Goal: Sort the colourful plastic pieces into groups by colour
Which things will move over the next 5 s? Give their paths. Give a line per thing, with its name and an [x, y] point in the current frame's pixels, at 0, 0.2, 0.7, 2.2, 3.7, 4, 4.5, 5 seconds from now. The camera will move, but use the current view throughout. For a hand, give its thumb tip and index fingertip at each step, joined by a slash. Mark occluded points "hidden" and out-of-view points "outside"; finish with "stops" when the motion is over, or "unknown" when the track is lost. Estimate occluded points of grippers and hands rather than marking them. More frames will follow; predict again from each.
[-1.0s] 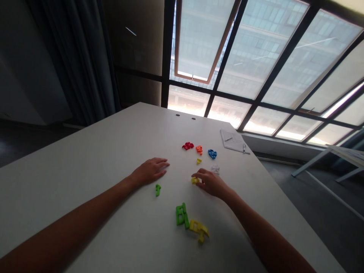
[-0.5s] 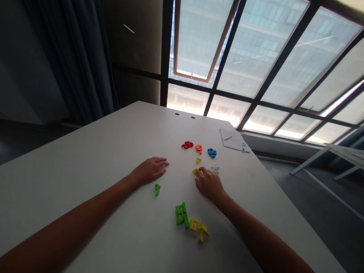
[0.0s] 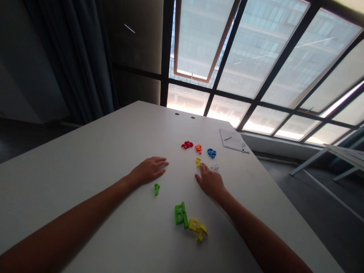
yellow ring-shaped plastic piece: [193, 224] [193, 224] [193, 224] [194, 173] [192, 163] stops
right hand: [197, 175]/[200, 165] [197, 175]/[199, 165] [197, 176]/[197, 170] [199, 176]/[196, 175] [193, 176]/[190, 165] [192, 175]/[190, 165] [195, 175]/[193, 169] [204, 234]/[198, 227]

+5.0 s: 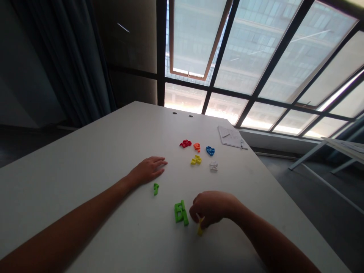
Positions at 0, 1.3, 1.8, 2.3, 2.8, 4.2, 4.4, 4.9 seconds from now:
yellow T-shaped plastic piece: [201, 225] [199, 164] stops
small green plastic piece: [181, 205] [181, 205] [181, 205] [181, 204] [180, 182] [181, 153] stops
green D-shaped plastic piece: [179, 215] [179, 215] [179, 215] [179, 215] [179, 215] [179, 215] [179, 216] [182, 179]
right hand: [204, 231]/[198, 224] [203, 168]/[200, 166] [196, 173]/[191, 169] [187, 209]/[179, 209] [183, 188]/[180, 184] [187, 201]/[182, 198] [189, 226]/[181, 218] [184, 195]/[181, 181]

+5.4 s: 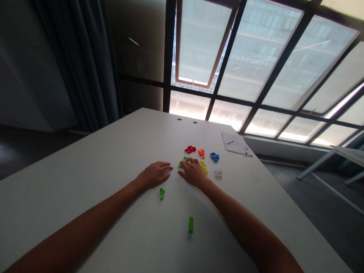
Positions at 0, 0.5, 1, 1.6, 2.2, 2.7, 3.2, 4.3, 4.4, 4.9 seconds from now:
green plastic bar: [191, 224] [191, 224] [191, 224] [191, 224] [185, 200] [187, 176] [183, 161] hidden hidden hidden
narrow curved green plastic piece: [162, 193] [162, 193] [162, 193] [162, 193] [162, 193] [162, 193] [162, 193] [165, 190] [172, 183] [184, 171]
right hand: [178, 172]/[181, 167] [185, 160]/[180, 155] [187, 171]/[181, 171] [193, 217]/[189, 218] [190, 201]/[186, 197] [193, 183]/[189, 179] [185, 168]/[184, 162] [166, 201]/[164, 199] [171, 192]/[171, 190] [188, 174]/[186, 174]

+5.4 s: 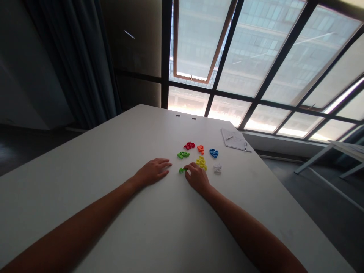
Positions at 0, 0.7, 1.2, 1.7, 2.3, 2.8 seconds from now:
narrow curved green plastic piece: [182, 171] [181, 169] [181, 159] stops
left hand: [169, 171]/[172, 165] [169, 170]/[172, 165] [169, 171]/[172, 165] [169, 171]/[173, 165] [170, 202]/[177, 183] [171, 206]/[179, 182]
right hand: [187, 172]/[184, 169] [186, 171]/[183, 169] [180, 168]/[183, 157] [183, 171]/[183, 164] [187, 208]/[187, 185] [183, 213]/[186, 186]

